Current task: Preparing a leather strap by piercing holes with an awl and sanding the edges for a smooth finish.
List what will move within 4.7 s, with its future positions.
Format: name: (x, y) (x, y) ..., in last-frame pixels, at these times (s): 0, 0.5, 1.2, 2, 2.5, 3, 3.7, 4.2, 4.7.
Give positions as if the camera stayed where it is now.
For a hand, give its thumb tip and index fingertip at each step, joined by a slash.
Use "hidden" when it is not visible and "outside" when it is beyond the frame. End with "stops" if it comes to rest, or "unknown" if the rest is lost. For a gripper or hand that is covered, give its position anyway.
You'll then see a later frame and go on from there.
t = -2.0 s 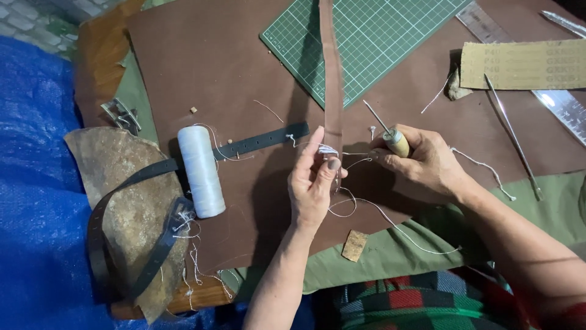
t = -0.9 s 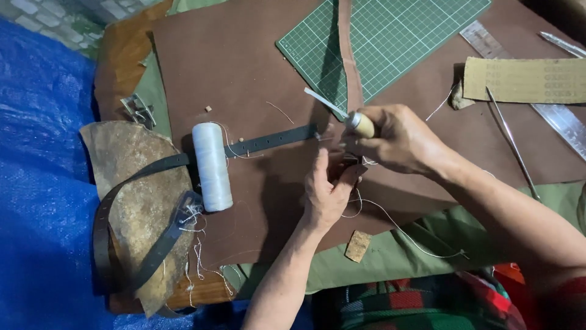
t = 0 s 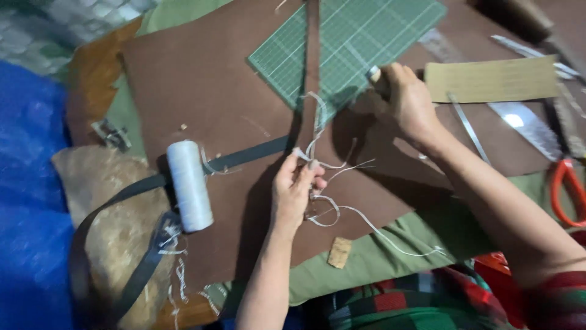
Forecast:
wooden-handled awl: (377, 78) (365, 150) stops
brown leather strap with buckle: (311, 92) (312, 90) (326, 101) (306, 87) (303, 87) (303, 92) stops
tan sandpaper strip: (491, 80) (491, 80) (484, 81) (435, 45) (412, 70) (420, 60) (411, 68) (402, 75) (405, 75)
left hand: (314, 163)/(304, 147) (316, 160)/(316, 166) (330, 171)/(330, 146) (314, 132)/(305, 122) (304, 134)/(301, 125) (297, 137)/(296, 132) (305, 131)/(301, 130) (305, 131)/(306, 131) (315, 134)/(309, 134)
right hand: (373, 94)/(380, 76) (490, 61)/(484, 52) (476, 92)/(477, 56) (431, 40)/(437, 18) (388, 98)/(398, 49) (400, 74)/(406, 42) (394, 81)/(397, 51) (386, 89)/(391, 57) (382, 91)/(387, 61)

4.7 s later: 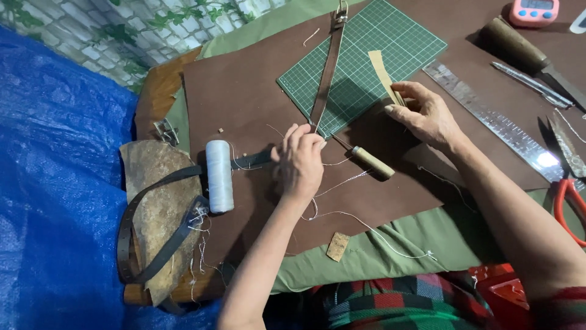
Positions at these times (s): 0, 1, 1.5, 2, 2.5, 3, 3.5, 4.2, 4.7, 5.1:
wooden-handled awl: (367, 159) (367, 159) (379, 165) (463, 88) (468, 91) (476, 94) stops
brown leather strap with buckle: (319, 110) (313, 119) (318, 112) (318, 112) (322, 108) (353, 106) (359, 112) (358, 115) (358, 111) (354, 122)
tan sandpaper strip: (395, 95) (391, 97) (414, 80) (535, 12) (498, 27) (366, 114) (359, 123) (354, 117) (376, 87) (364, 130)
left hand: (324, 142)/(319, 142) (321, 163)/(299, 140) (371, 167)/(376, 160) (456, 115)/(455, 114) (320, 126)/(322, 120) (337, 174)/(339, 162) (332, 177)/(339, 167) (327, 178)/(335, 168) (327, 178)/(335, 169) (328, 180)/(327, 168)
right hand: (382, 110)/(389, 86) (387, 113)/(386, 90) (404, 95)/(413, 69) (510, 38)/(537, 10) (479, 55)/(499, 27) (361, 141)/(352, 120) (358, 144)/(346, 128) (348, 144)/(335, 125) (374, 109)/(370, 93) (362, 155)/(350, 136)

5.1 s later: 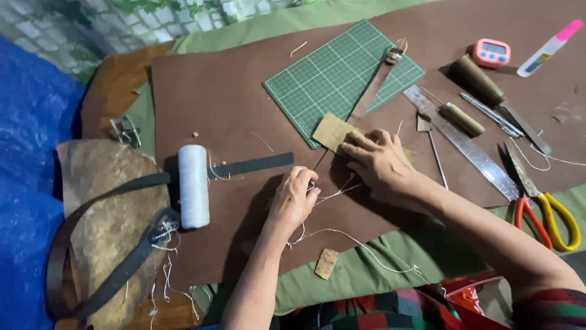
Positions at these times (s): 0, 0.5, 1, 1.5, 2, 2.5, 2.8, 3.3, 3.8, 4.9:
tan sandpaper strip: (355, 143) (334, 169) (334, 160) (352, 140) (368, 121) (392, 98) (372, 115) (365, 112) (370, 102) (370, 100)
left hand: (316, 192)/(315, 180) (308, 204)/(296, 188) (309, 202)/(297, 183) (308, 205)/(297, 185) (309, 203)/(298, 186) (308, 204)/(298, 187) (303, 181)/(308, 178) (302, 178)/(311, 189) stops
right hand: (352, 168)/(341, 148) (333, 194)/(320, 176) (335, 183)/(321, 166) (351, 163)/(341, 145) (363, 143)/(359, 127) (384, 114)/(382, 98) (368, 139)/(369, 115) (363, 136)/(355, 120) (361, 126)/(354, 110) (363, 124)/(359, 110)

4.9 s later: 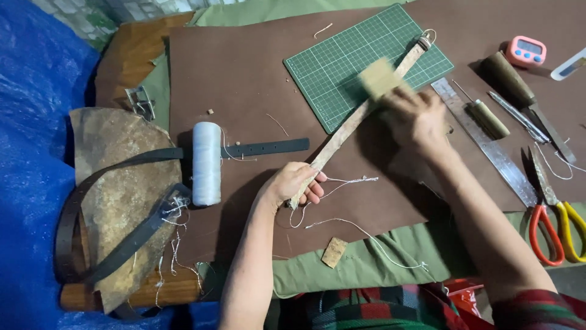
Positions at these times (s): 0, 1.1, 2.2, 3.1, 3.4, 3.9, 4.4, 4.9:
brown leather strap with buckle: (353, 122) (355, 128) (352, 130) (297, 155) stops
tan sandpaper strip: (396, 91) (380, 107) (409, 91) (383, 109) (374, 113) (378, 111) stops
left hand: (317, 166)/(323, 179) (309, 173)/(311, 189) (307, 176)/(308, 189) (345, 129)/(345, 112) stops
right hand: (385, 115)/(383, 100) (371, 130)/(366, 112) (402, 106)/(398, 96) (380, 128)/(377, 114) (373, 131)/(368, 115) (370, 128)/(365, 116) (376, 126)/(374, 114) (374, 127)/(371, 115)

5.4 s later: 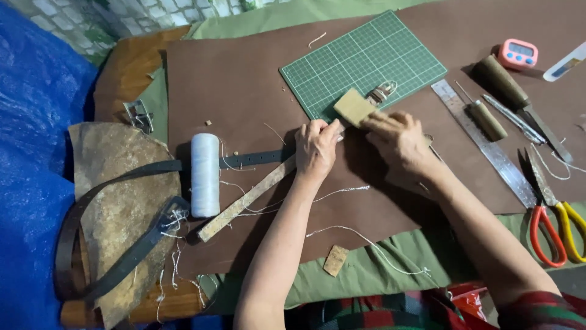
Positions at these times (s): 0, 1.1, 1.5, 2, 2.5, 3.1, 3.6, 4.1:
tan sandpaper strip: (374, 118) (370, 118) (369, 125) (371, 124) (369, 125) (367, 128) (368, 127) (362, 126)
left hand: (337, 139)/(337, 123) (337, 138)/(336, 124) (337, 139)/(336, 125) (338, 139)/(335, 126) (338, 140)/(336, 127) (336, 141)/(334, 128) (337, 139)/(335, 128) (328, 145)/(326, 138)
right hand: (369, 135)/(366, 124) (363, 134)/(359, 122) (365, 141)/(361, 130) (366, 142)/(361, 129) (362, 144)/(358, 130) stops

